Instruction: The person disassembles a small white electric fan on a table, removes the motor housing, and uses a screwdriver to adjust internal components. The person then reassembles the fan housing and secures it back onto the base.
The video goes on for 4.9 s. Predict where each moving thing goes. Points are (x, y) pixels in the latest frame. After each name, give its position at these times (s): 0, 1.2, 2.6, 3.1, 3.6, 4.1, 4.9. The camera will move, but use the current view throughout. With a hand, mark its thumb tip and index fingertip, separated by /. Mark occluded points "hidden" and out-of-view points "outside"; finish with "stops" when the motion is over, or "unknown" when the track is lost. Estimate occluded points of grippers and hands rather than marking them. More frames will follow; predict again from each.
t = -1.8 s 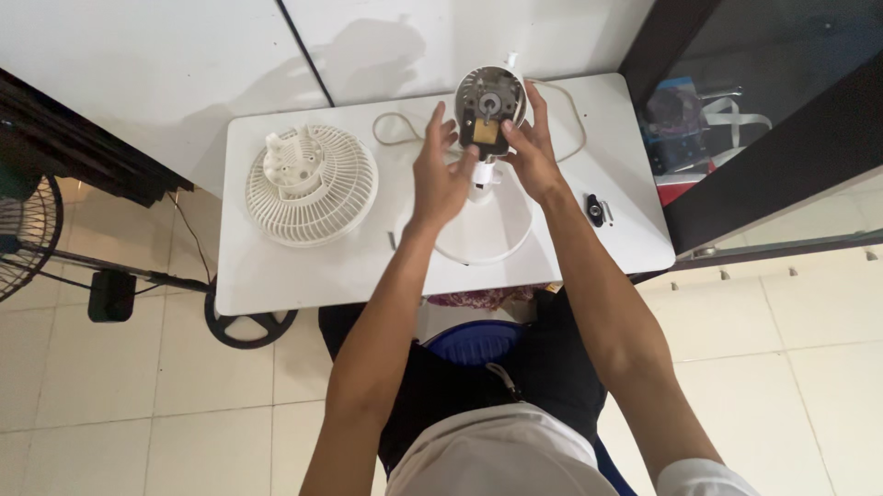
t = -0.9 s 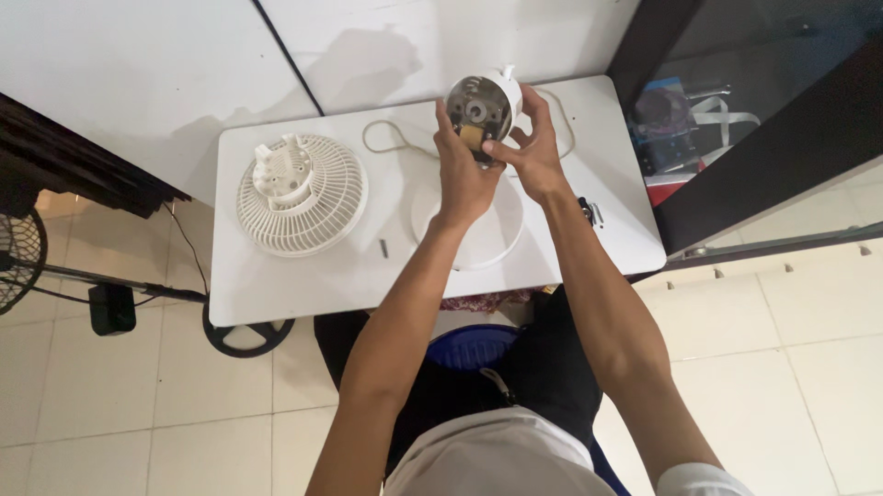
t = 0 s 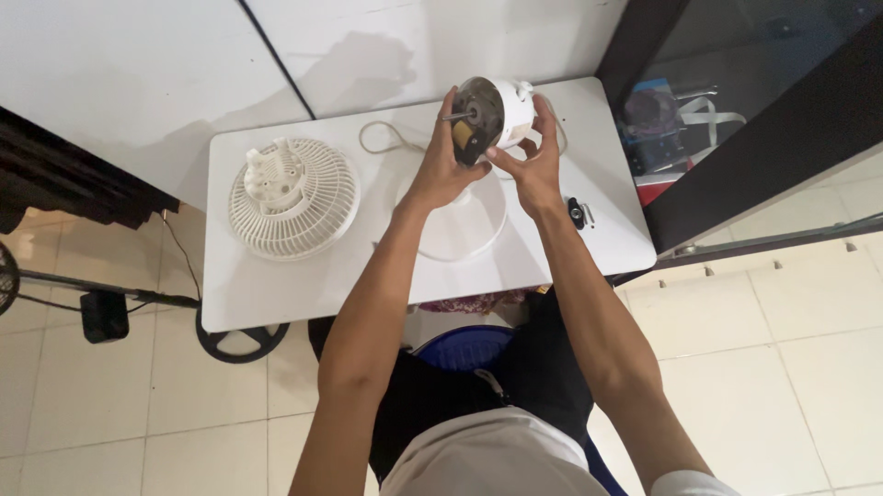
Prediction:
left hand: (487, 168)/(451, 88) (480, 153)/(445, 101) (463, 161)/(438, 105) (466, 155)/(449, 99) (466, 157)/(449, 103) (476, 164)/(445, 100) (498, 153)/(452, 73)
right hand: (486, 153)/(534, 97) (497, 153)/(525, 99) (502, 138)/(515, 89) (501, 135)/(515, 89) (504, 136)/(511, 79) (515, 111)/(514, 77) (513, 99)/(506, 85)

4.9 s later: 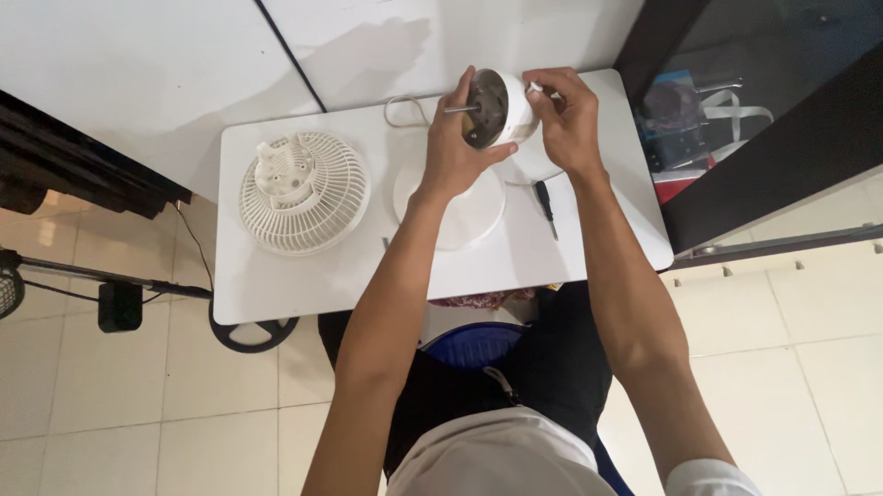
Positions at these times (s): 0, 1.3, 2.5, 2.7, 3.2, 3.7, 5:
white fan body with motor housing and base: (491, 121) (488, 134) (476, 143) (468, 146) (464, 149) (466, 150) (460, 141)
left hand: (515, 149)/(469, 65) (472, 173)/(487, 72) (445, 119)/(457, 106) (436, 115)/(454, 106) (433, 113)/(456, 108) (429, 122)/(438, 93) (443, 114)/(452, 81)
right hand: (532, 92)/(525, 78) (491, 174)/(525, 97) (476, 184)/(509, 129) (469, 188)/(504, 136) (461, 192)/(500, 146) (494, 190)/(515, 136) (478, 185)/(497, 97)

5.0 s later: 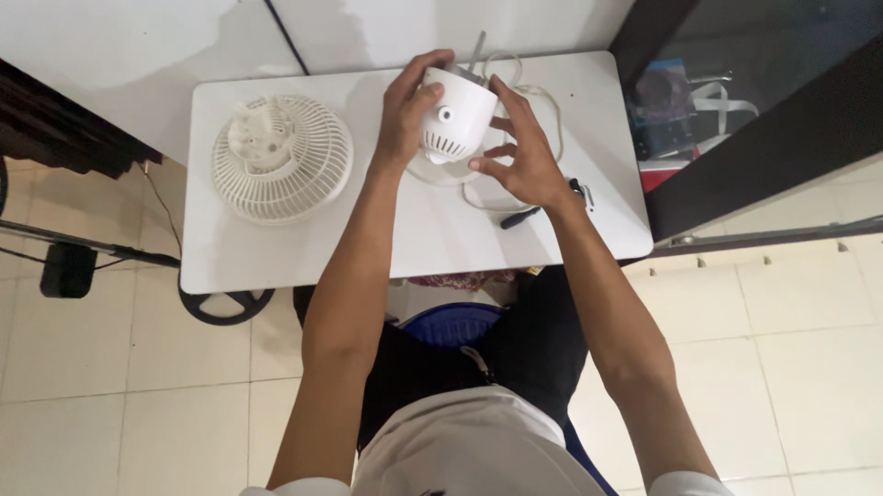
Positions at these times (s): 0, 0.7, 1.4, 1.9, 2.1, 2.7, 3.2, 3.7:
black-handled screwdriver: (520, 216) (523, 223) (512, 212) (453, 195) (434, 159) (451, 126) (458, 131) (451, 122)
left hand: (438, 93)/(448, 59) (479, 199)/(472, 204) (508, 216)/(503, 201) (451, 179)/(444, 159) (421, 141)/(422, 121) (440, 123)/(440, 105) (455, 123)/(453, 106) (450, 114)/(450, 93)
right hand: (470, 169)/(495, 79) (532, 225)/(529, 214) (513, 211)/(509, 200) (484, 193)/(521, 113) (451, 177)/(485, 77) (443, 136)/(442, 104) (443, 136)/(443, 115) (443, 133)/(443, 115)

